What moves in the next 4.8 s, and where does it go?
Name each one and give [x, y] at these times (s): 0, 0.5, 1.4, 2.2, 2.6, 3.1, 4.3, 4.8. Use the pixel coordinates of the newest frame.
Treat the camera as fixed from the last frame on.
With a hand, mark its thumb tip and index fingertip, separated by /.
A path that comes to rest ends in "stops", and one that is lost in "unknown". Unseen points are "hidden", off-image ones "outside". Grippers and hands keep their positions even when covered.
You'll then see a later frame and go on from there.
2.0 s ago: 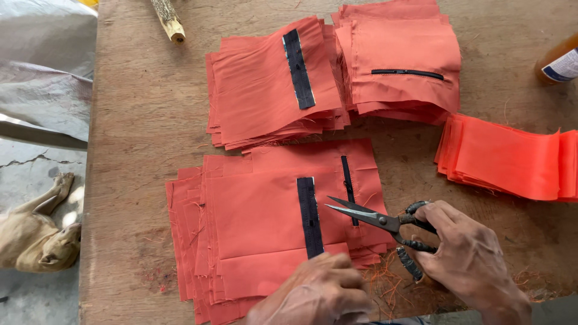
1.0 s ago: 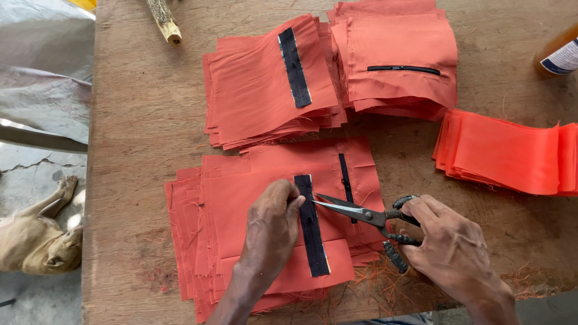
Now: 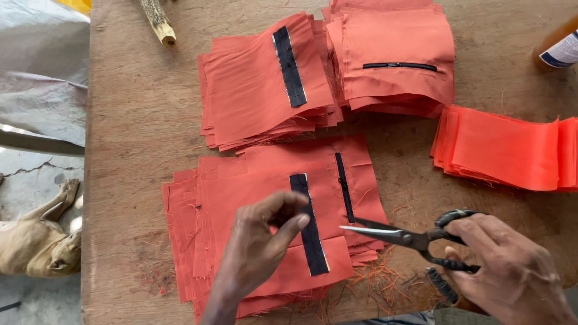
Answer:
large black-handled scissors: [412, 239] [412, 228] [377, 218] [361, 204] [385, 202] [405, 207] [407, 219] [422, 212]
red fabric panel with black zipper: [282, 233] [281, 232] [285, 230] [284, 230] [278, 228] [278, 228] [270, 70] [270, 74]
left hand: [306, 217]/[305, 204] [295, 202]/[290, 208] [297, 196]/[297, 193] [299, 188]/[294, 188] [341, 254]/[347, 250] [291, 192]/[283, 167] [307, 101]/[304, 66] [366, 212]/[360, 204]
right hand: [444, 258]/[456, 228] [442, 259]/[454, 223] [404, 240]/[410, 207] [380, 226]/[393, 202] [399, 224]/[415, 205] [415, 228]/[431, 215] [420, 232]/[435, 226] [425, 233]/[436, 218]

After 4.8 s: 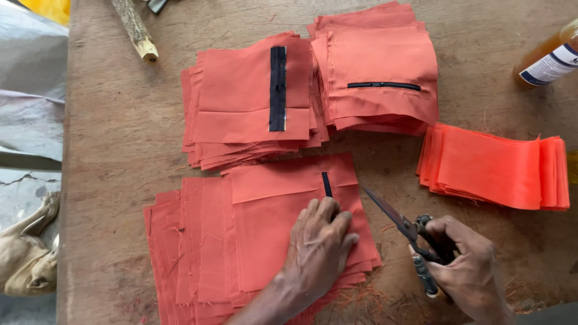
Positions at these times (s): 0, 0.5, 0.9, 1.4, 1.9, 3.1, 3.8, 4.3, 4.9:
large black-handled scissors: [409, 230] [408, 254] [398, 247] [419, 249] [401, 258] [400, 255] [396, 255] [405, 248] [415, 246]
left hand: [353, 233]/[347, 225] [338, 221]/[331, 222] [341, 222]/[333, 222] outside [338, 268]/[330, 250] [342, 250]/[339, 242] [337, 241]/[334, 240] [350, 299]/[355, 300] [336, 257]/[342, 245]
right hand: [412, 251]/[422, 236] [441, 287]/[445, 249] [429, 277]/[430, 245] [446, 280]/[456, 242] [435, 268]/[437, 244] [431, 264]/[434, 243] [427, 264]/[433, 245] [431, 261]/[440, 248] [446, 272]/[455, 241]

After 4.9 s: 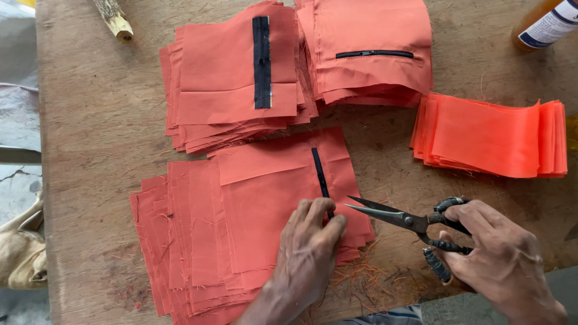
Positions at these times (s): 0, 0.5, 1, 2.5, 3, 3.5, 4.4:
large black-handled scissors: [413, 222] [398, 233] [404, 223] [402, 229] [405, 227] [413, 221] [422, 211]
red fabric panel with black zipper: [291, 197] [291, 197] [291, 197] [291, 197] [291, 197] [292, 195] [253, 253]
left hand: [331, 236]/[337, 224] [337, 213]/[332, 214] [364, 304]/[361, 300] [339, 265]/[336, 258] [317, 241]/[321, 234] [297, 234]/[308, 223] [259, 182]/[255, 173]
right hand: [445, 247]/[453, 215] [433, 253]/[435, 221] [435, 245]/[440, 221] [432, 233]/[440, 219] [434, 238]/[443, 219] [437, 231]/[452, 220] [444, 229]/[463, 212]

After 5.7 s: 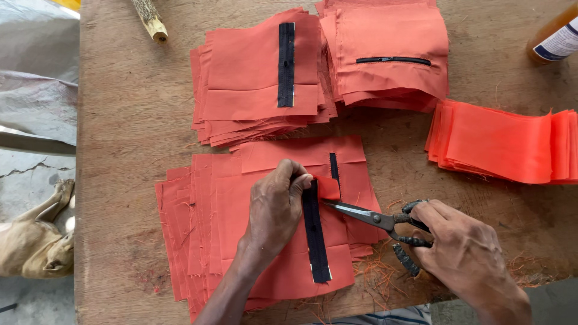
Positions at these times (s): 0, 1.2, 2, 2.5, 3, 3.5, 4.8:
large black-handled scissors: [381, 220] [375, 208] [413, 200] [406, 212] [383, 213] [375, 210] [403, 221]
red fabric panel with black zipper: [284, 237] [289, 235] [282, 233] [289, 232] [293, 234] [293, 234] [258, 122]
left hand: [311, 176]/[301, 180] [315, 174]/[306, 178] [386, 321]/[390, 315] [320, 206]/[320, 205] [317, 189]/[311, 190] [317, 186]/[312, 188] [251, 70]/[251, 59]
right hand: [409, 240]/[414, 218] [400, 229]/[405, 201] [439, 231]/[453, 203] [438, 241]/[442, 209] [411, 238]/[414, 209] [398, 223]/[408, 208] [424, 232]/[432, 227]

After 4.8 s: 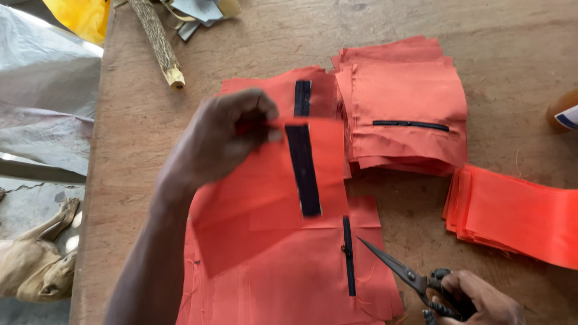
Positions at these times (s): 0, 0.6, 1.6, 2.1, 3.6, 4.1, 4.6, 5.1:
large black-handled scissors: [415, 280] [417, 282] [441, 304] [418, 290] [435, 308] [420, 301] [419, 276] [423, 284]
red fabric panel with black zipper: [271, 185] [280, 135] [279, 124] stops
red fabric panel with black zipper: [312, 266] [312, 266] [312, 266] [312, 266] [312, 266] [312, 266] [312, 266] [328, 305]
left hand: [266, 133]/[267, 125] [320, 158]/[319, 118] [364, 267]/[355, 267] [367, 263]/[355, 267] [360, 280]/[352, 282] [358, 277]/[354, 281] outside [324, 299]/[336, 291]
right hand: [438, 296]/[447, 290] [438, 302]/[449, 293] outside/[486, 306] outside/[456, 293] outside/[474, 304] outside/[459, 304] [448, 306]/[458, 281] [444, 309]/[460, 290]

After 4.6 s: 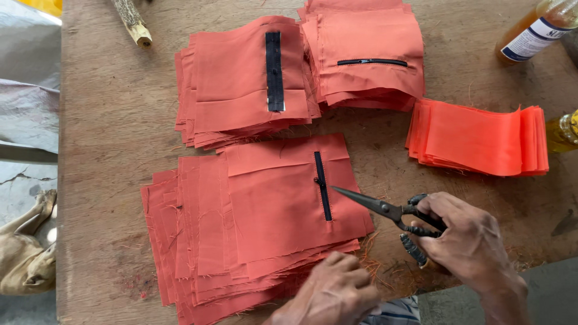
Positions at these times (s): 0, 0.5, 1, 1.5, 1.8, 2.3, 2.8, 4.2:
large black-handled scissors: [389, 210] [392, 215] [411, 206] [399, 212] [379, 217] [355, 212] [343, 203] [348, 212]
red fabric panel with black zipper: [298, 197] [296, 193] [274, 272] [252, 238] [255, 237] [257, 239] [259, 236] [257, 234]
left hand: [370, 299]/[372, 295] [302, 230]/[312, 221] [237, 225]/[247, 211] [266, 185]/[268, 174] [290, 189]/[284, 187] [279, 179]/[273, 182] [281, 178]/[275, 182] [287, 228]/[274, 199]
right hand: [415, 232]/[423, 209] [412, 234]/[424, 215] [420, 227]/[438, 206] [416, 233]/[429, 208] [402, 238]/[410, 211] [377, 231]/[384, 206] [366, 224]/[369, 198] [374, 230]/[375, 202]

